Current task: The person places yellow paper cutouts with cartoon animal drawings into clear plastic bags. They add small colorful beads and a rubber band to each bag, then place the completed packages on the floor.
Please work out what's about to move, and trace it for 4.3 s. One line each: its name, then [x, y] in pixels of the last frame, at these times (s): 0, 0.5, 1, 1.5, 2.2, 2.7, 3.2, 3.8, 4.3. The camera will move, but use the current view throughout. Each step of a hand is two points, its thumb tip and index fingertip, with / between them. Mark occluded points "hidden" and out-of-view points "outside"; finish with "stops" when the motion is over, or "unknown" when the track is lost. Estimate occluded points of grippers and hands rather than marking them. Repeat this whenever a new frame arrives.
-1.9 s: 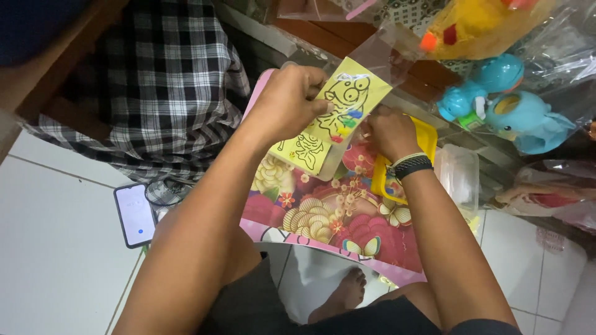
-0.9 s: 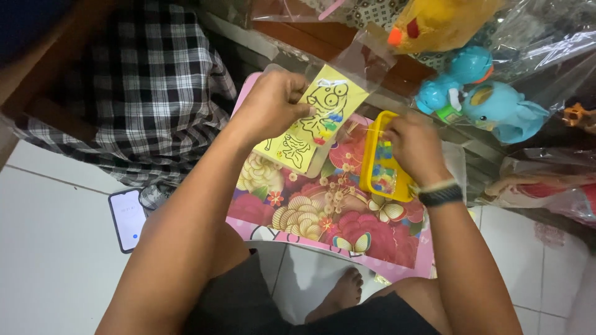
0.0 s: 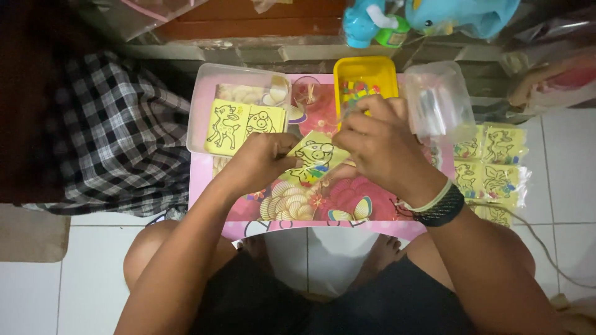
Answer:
clear bag with yellow fish card and beads: [315, 158] [317, 154] [323, 168] [330, 159] [315, 152] [313, 150] [318, 155] [309, 151] [307, 142]
left hand: [294, 166]/[294, 159] [296, 161]/[286, 164] [301, 171]/[284, 176] [314, 164]/[308, 169] [300, 133]/[313, 137] [287, 123]/[298, 107] [301, 142]/[309, 128] [296, 136]/[303, 119] [287, 135]/[295, 120]
right hand: [332, 165]/[337, 145] [360, 113]/[356, 103] [336, 133]/[341, 124] [363, 107]/[365, 79] [347, 127]/[336, 138] [350, 121]/[334, 131] [351, 117]/[336, 123] [335, 135]/[332, 116] [337, 132]/[334, 122]

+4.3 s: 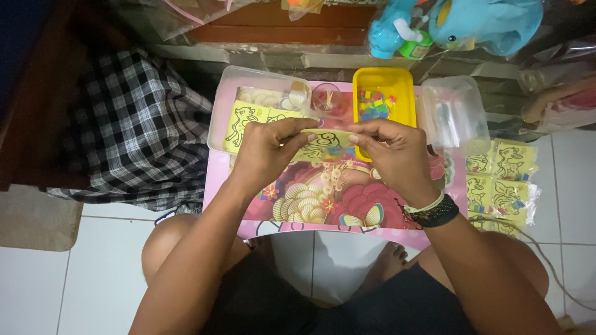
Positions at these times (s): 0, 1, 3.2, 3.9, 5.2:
clear bag with yellow fish card and beads: [326, 145] [331, 146] [480, 232] hidden hidden
left hand: [308, 137]/[316, 123] [306, 134]/[309, 124] [262, 131]/[263, 134] [279, 131]/[278, 122] [256, 137]/[254, 128]
right hand: [355, 137]/[353, 127] [356, 136]/[355, 131] [506, 231]/[504, 227] [484, 109]/[481, 103] [455, 105]/[451, 106]

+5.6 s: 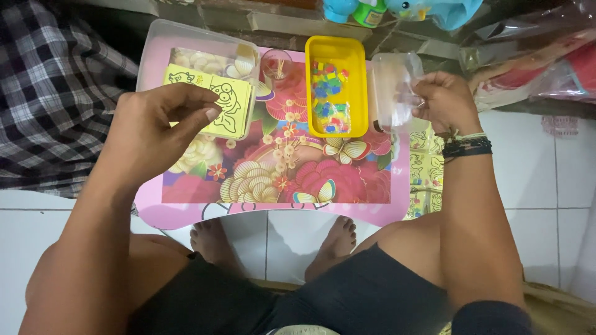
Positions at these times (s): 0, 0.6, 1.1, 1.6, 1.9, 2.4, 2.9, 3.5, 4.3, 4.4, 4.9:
clear plastic bag: [399, 93] [396, 94] [406, 95] [299, 162] [308, 163] [335, 154] [369, 107] [285, 142] [297, 158] [297, 157] [294, 163]
spare clear plastic bags: hidden hidden [404, 97] [294, 170] [287, 179] [296, 178] [289, 170] [302, 173] stops
left hand: [212, 114]/[209, 100] [212, 114]/[207, 100] [242, 124]/[246, 115] [277, 165]/[285, 154] [273, 163]/[279, 160] [271, 164]/[278, 156] [305, 198]/[302, 161] [275, 133]/[280, 122] [289, 169]/[287, 161] [293, 171]/[288, 161] [295, 163]/[287, 153]
right hand: [416, 85]/[417, 84] [414, 87]/[412, 87] [446, 85]/[441, 79] [292, 200]/[287, 179] [337, 162]/[347, 151] [369, 150]/[368, 146] [399, 136]/[395, 134] [301, 142]/[307, 114] [305, 135]/[298, 131] [314, 127]/[305, 115] [301, 159]/[294, 131]

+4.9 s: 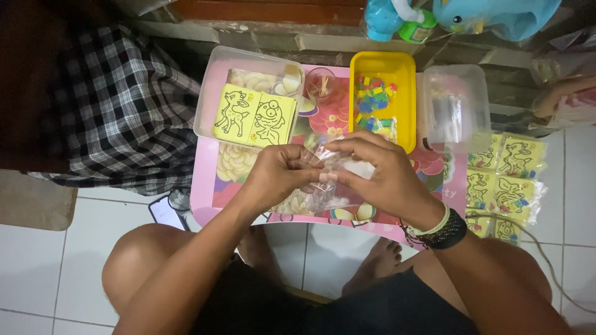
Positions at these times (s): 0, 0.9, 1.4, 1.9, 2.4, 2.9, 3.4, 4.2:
clear plastic bag: [324, 179] [298, 160] [168, 97] [171, 103] [191, 105] [274, 159] [290, 160] [282, 143]
yellow card with deer drawing: [235, 113] [235, 113] [235, 113] [231, 112] [259, 92] [325, 111] [341, 105] [344, 92]
left hand: [326, 178]/[319, 167] [284, 152]/[307, 131] [161, 116]/[161, 96] [167, 114]/[160, 96] [184, 115]/[181, 94] [260, 148]/[273, 134] [280, 151]/[291, 136] [278, 139]/[281, 96]
right hand: [331, 176]/[325, 148] [309, 151]/[310, 150] [250, 121]/[275, 98] [254, 103]/[261, 97] [287, 87]/[300, 43] [367, 93]/[379, 96] [378, 107]/[379, 115] [381, 103]/[382, 103]

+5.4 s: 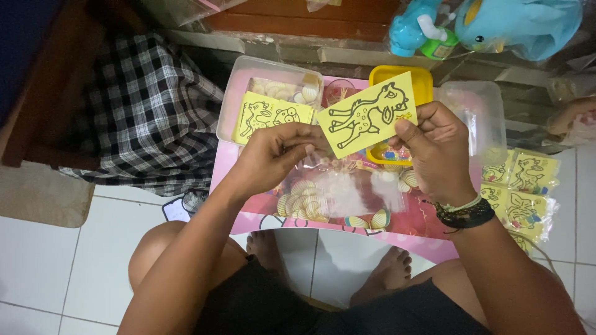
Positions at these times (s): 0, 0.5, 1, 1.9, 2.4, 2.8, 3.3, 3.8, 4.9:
clear plastic bag: [315, 160] [317, 161] [325, 162] [325, 175] [327, 186] [338, 177] [301, 132] [305, 134] [315, 147]
yellow card with deer drawing: [368, 115] [371, 121] [348, 149] [334, 173] [347, 187] [348, 173] [294, 132] [267, 141] [294, 153]
small packet of colorful beads: hidden hidden hidden hidden hidden hidden hidden [380, 127] [409, 132]
left hand: [311, 150]/[324, 133] [312, 152]/[322, 140] [319, 164]/[330, 146] [332, 174]/[338, 154] [333, 181]/[338, 162] [321, 182]/[320, 181] [295, 146]/[289, 141] [294, 147]/[288, 142] [301, 160]/[300, 151]
right hand: [398, 122]/[403, 119] [400, 123]/[402, 122] [374, 142]/[371, 133] [349, 176]/[351, 166] [355, 174]/[351, 149] [376, 137]/[374, 130] [378, 140]/[378, 123] [375, 129]/[375, 120] [396, 138]/[392, 128]

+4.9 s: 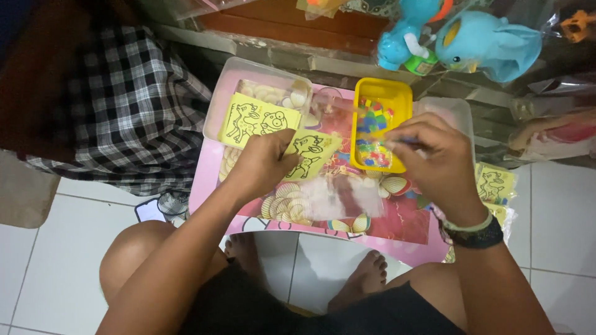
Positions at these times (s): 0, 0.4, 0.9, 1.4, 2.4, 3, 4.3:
clear plastic bag: [310, 152] [328, 166] [328, 170] [330, 171] [332, 172] [232, 82] [257, 103]
yellow card with deer drawing: [308, 154] [326, 168] [326, 173] [328, 173] [331, 174] [232, 87] [256, 109]
small packet of colorful beads: [402, 142] [372, 159] [371, 148] [358, 156] [324, 185] [230, 113] [258, 131]
left hand: [296, 164]/[295, 155] [311, 173]/[309, 166] [314, 180]/[314, 170] [313, 181]/[317, 169] [332, 181]/[334, 159] [217, 91]/[217, 85] [248, 107]/[248, 103]
right hand: [390, 147]/[387, 137] [372, 160]/[362, 158] [377, 147]/[367, 140] [366, 160]/[358, 153] [354, 163]/[347, 160] [338, 104]/[340, 100] [336, 101]/[337, 101]

